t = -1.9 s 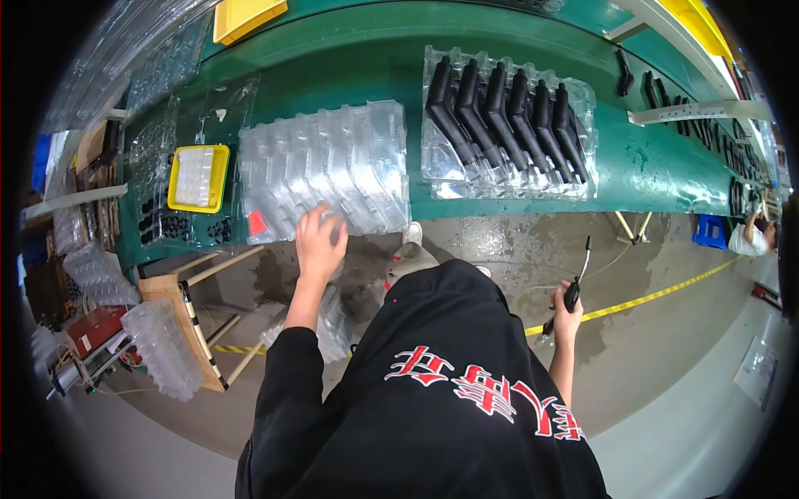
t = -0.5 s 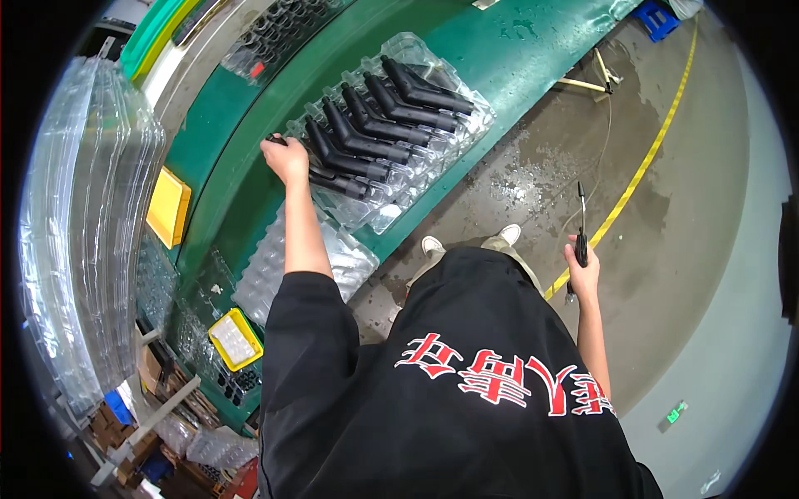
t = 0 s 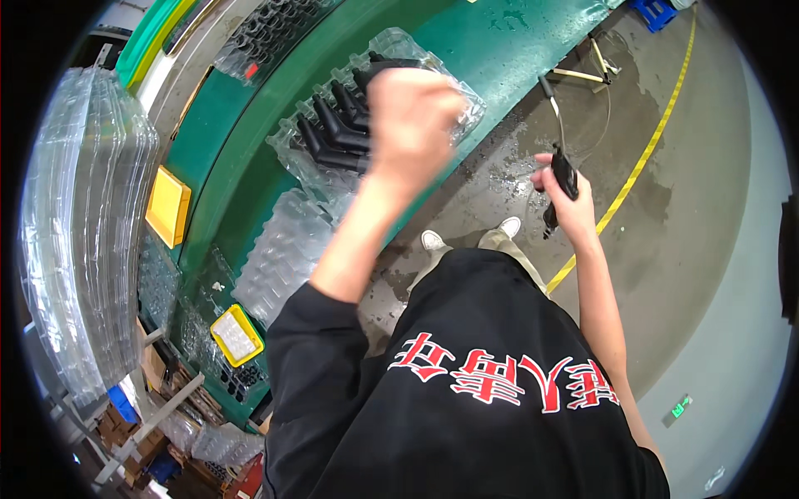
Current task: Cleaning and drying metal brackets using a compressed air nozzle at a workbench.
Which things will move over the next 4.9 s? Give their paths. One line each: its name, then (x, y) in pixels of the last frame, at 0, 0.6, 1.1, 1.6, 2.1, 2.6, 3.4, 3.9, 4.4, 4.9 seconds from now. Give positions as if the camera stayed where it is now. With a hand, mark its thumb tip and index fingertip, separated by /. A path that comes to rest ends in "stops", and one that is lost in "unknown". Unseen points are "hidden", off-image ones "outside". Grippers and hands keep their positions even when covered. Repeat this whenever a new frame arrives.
black air blow gun with metal nozzle: (564, 175) (666, 188) (662, 212) (637, 250) (633, 246) (632, 233) (618, 222) (615, 235) (601, 252) (598, 257)
black angled bracket: (381, 72) (649, 172) (633, 173) (594, 133) (594, 147) (582, 146) (575, 165) (561, 148) stops
left hand: (458, 116)/(463, 109) (638, 245)/(651, 248) (654, 165)/(652, 173) (607, 110)/(604, 116) (604, 126)/(602, 129) (589, 125)/(590, 130) (585, 151)/(587, 167) (574, 134)/(580, 149) (573, 121)/(581, 135) (575, 127)/(583, 141)
right hand: (544, 175)/(538, 162) (660, 192)/(645, 162) (656, 205)/(659, 193) (629, 248)/(636, 240) (626, 246)/(631, 240) (627, 236)/(629, 233) (614, 226)/(613, 230) (613, 231)/(613, 234) (595, 253)/(598, 248) (594, 258)/(596, 255)

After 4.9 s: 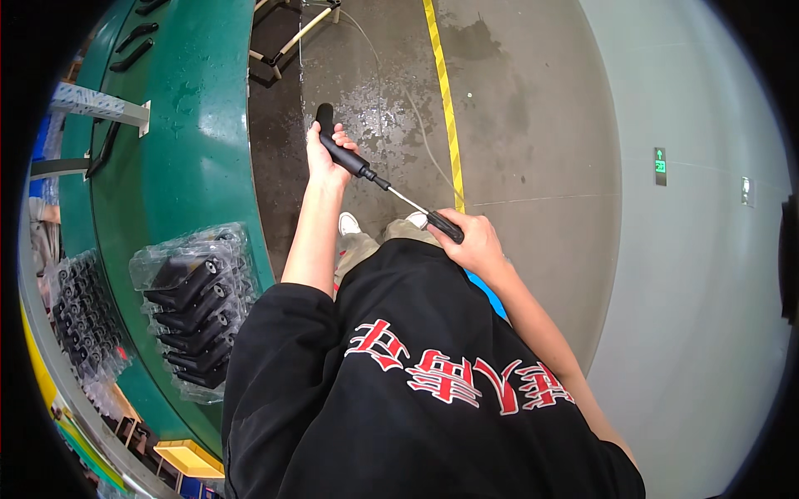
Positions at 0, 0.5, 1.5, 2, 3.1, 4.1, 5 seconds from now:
black air blow gun with metal nozzle: (443, 226) (444, 227) (517, 140) (537, 133) (626, 154) (456, 240) (448, 236)
black angled bracket: (333, 148) (335, 150) (390, 163) (433, 161) (486, 255) (349, 152) (342, 153)
left hand: (316, 123)/(335, 127) (318, 126)/(336, 128) (377, 142)/(404, 173) (436, 168)/(452, 195) (464, 227)/(484, 285) (329, 117)/(334, 130) (324, 120)/(332, 130)
right hand: (439, 234)/(440, 224) (439, 233)/(439, 222) (491, 157)/(485, 117) (514, 132)/(500, 96) (629, 234)/(598, 151) (445, 246)/(444, 223) (438, 240)/(439, 221)

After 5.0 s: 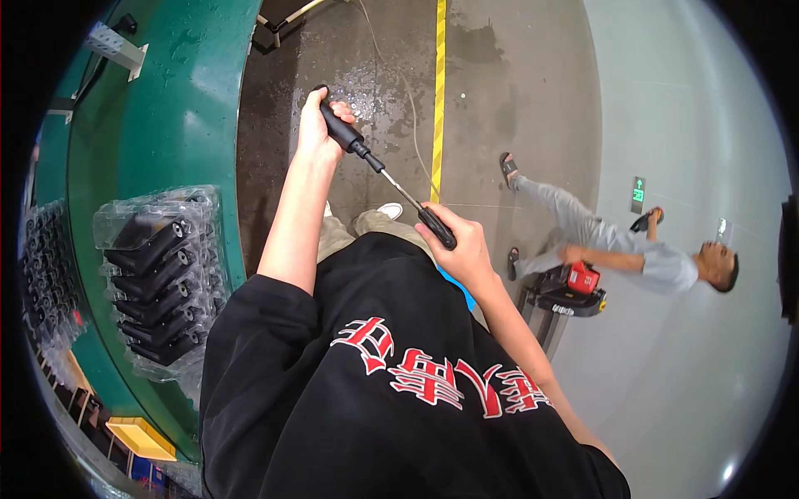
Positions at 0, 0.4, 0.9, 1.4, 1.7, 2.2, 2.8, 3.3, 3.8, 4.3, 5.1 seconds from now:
black air blow gun with metal nozzle: (434, 227) (435, 226) (435, 226) (425, 259) (424, 262) (428, 251) (440, 225) (423, 241) (419, 232) (433, 176) (445, 252)
black angled bracket: (336, 126) (338, 127) (336, 127) (354, 139) (375, 165) (381, 189) (352, 173) (344, 144) (346, 144) (359, 157) (368, 144)
left hand: (324, 89)/(330, 101) (323, 90)/(328, 103) (316, 90)/(325, 102) (351, 115)/(361, 127) (377, 150)/(379, 159) (382, 191)/(379, 201) (358, 150)/(378, 151) (327, 115)/(352, 123) (328, 112)/(354, 132) (343, 124)/(367, 150) (364, 115)/(377, 133)
right hand: (423, 230)/(426, 210) (424, 228)/(427, 209) (426, 232)/(428, 211) (419, 265)/(423, 247) (418, 268)/(423, 254) (421, 259)/(426, 247) (429, 233)/(435, 218) (416, 249)/(419, 228) (414, 240)/(418, 222) (426, 186)/(429, 178) (441, 260)/(441, 241)

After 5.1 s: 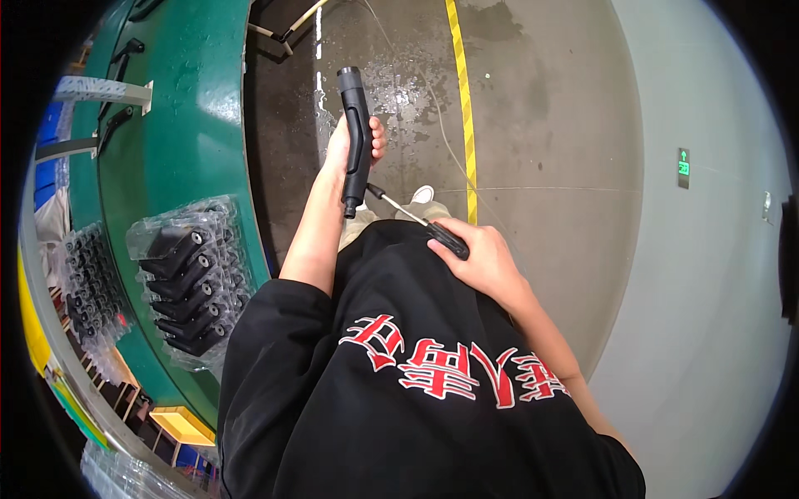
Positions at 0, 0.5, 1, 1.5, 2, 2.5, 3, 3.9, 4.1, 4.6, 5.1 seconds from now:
black air blow gun with metal nozzle: (446, 240) (495, 194) (514, 130) (474, 168) (467, 146) (437, 161) (370, 124) (376, 121) (390, 111) (463, 76) (488, 108)
black angled bracket: (360, 137) (385, 125) (423, 150) (322, 184) (156, 179) (125, 162) (112, 137) stops
black angled bracket: (194, 348) (194, 348) (194, 348) (194, 348) (194, 348) (194, 348) (194, 348) (182, 356) (144, 351) (383, 76) (422, 46)
left hand: (354, 109)/(368, 125) (372, 80)/(402, 114) (413, 107)/(434, 146) (323, 159)/(321, 165) (153, 173)/(142, 175) (126, 168)/(113, 183) (144, 302)/(140, 304) (187, 350)/(184, 357) (149, 348)/(139, 355) (380, 76)/(388, 59) (407, 3)/(431, 18)
right hand: (440, 248)/(441, 228) (491, 204)/(491, 187) (510, 139)/(508, 129) (472, 176)/(469, 167) (460, 152)/(463, 149) (426, 171)/(436, 173) (363, 137)/(376, 134) (372, 133)/(378, 128) (382, 123)/(380, 122) (444, 82)/(424, 72) (479, 116)/(481, 87)

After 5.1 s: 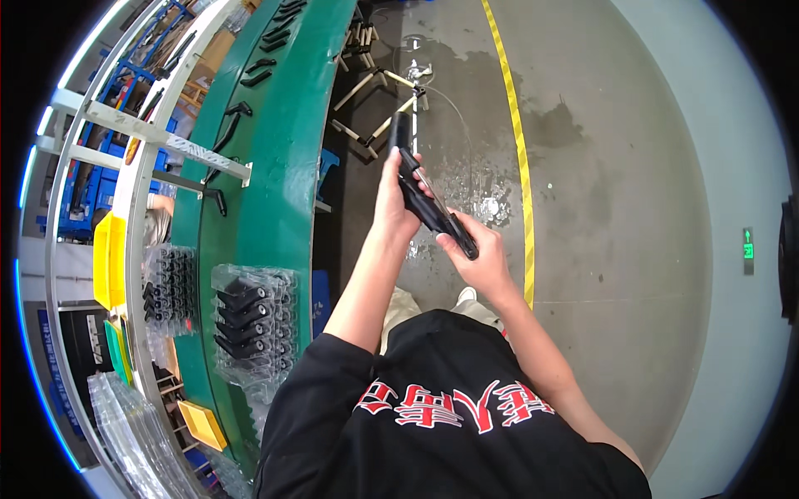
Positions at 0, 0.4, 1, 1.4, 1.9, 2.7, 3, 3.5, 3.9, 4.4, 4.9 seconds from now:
black air blow gun with metal nozzle: (459, 233) (492, 274) (491, 269) (492, 268) (493, 273) (489, 276) (489, 276) (487, 277) (483, 278) (486, 262) (498, 224)
black angled bracket: (409, 185) (392, 179) (400, 177) (406, 193) (408, 198) (406, 199) (405, 200) (402, 203) (407, 188) (419, 199) (429, 213)
left hand: (390, 152)/(413, 161) (378, 147)/(389, 157) (390, 147)/(396, 158) (396, 167)/(401, 176) (396, 171)/(403, 179) (396, 173)/(403, 182) (394, 173)/(401, 182) (391, 176)/(398, 186) (391, 169)/(416, 185) (410, 178)/(430, 198) (432, 202)/(434, 216)
right hand: (449, 241)/(455, 215) (480, 279)/(484, 260) (481, 274)/(485, 256) (485, 276)/(490, 268) (486, 280)/(492, 272) (484, 282)/(490, 277) (483, 283)/(489, 277) (481, 284)/(487, 278) (478, 286)/(484, 281) (480, 271)/(487, 267) (493, 234)/(499, 234)

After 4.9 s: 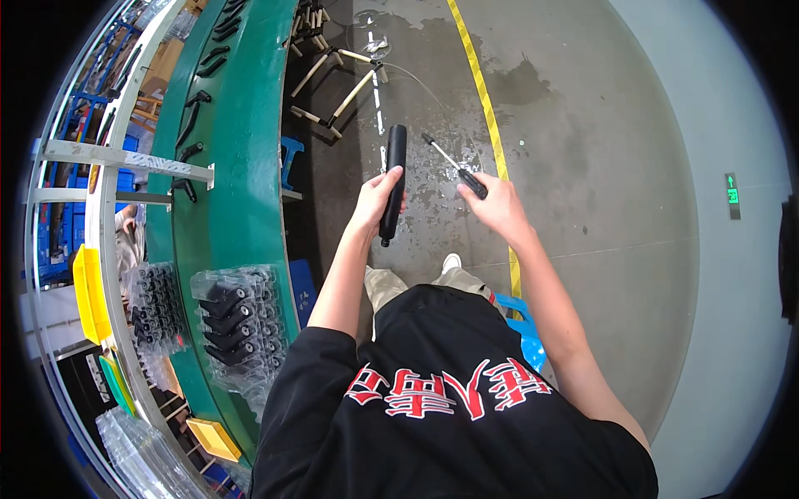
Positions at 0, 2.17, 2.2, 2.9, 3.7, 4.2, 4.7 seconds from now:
black air blow gun with metal nozzle: (471, 183) (452, 243) (452, 243) (442, 235) (421, 235) (444, 249) (437, 248)
black angled bracket: (396, 182) (359, 214) (357, 213) (337, 215) (348, 211) (342, 201) (333, 205)
left hand: (397, 170)/(402, 185) (366, 222)/(362, 211) (365, 222)/(361, 210) (348, 226)/(348, 213) (325, 166)/(338, 177) (322, 175)/(333, 181) (311, 181)/(319, 187)
right hand: (467, 195)/(473, 194) (445, 255)/(441, 235) (444, 254)/(440, 234) (434, 247)/(433, 230) (412, 249)/(418, 233) (431, 259)/(436, 248) (428, 256)/(432, 245)

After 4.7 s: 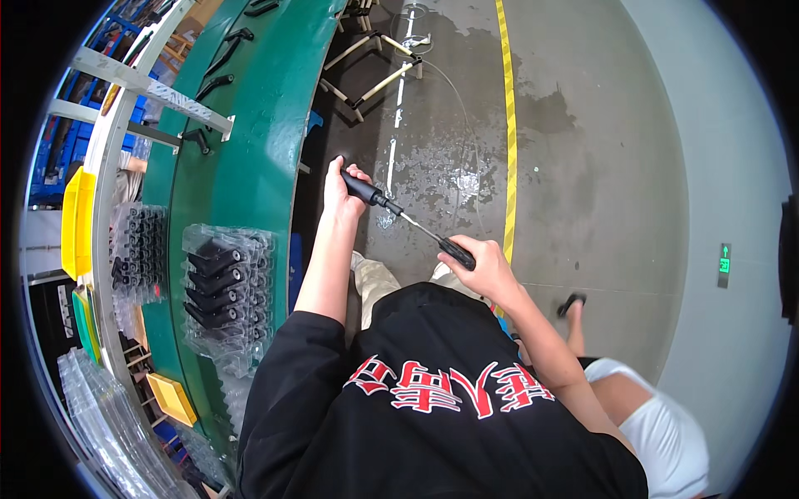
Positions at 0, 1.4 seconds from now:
black air blow gun with metal nozzle: (456, 253) (440, 214)
black angled bracket: (356, 186) (323, 202)
left hand: (339, 157)/(346, 165) (283, 245)/(293, 242)
right hand: (445, 259)/(451, 250) (431, 225)/(437, 223)

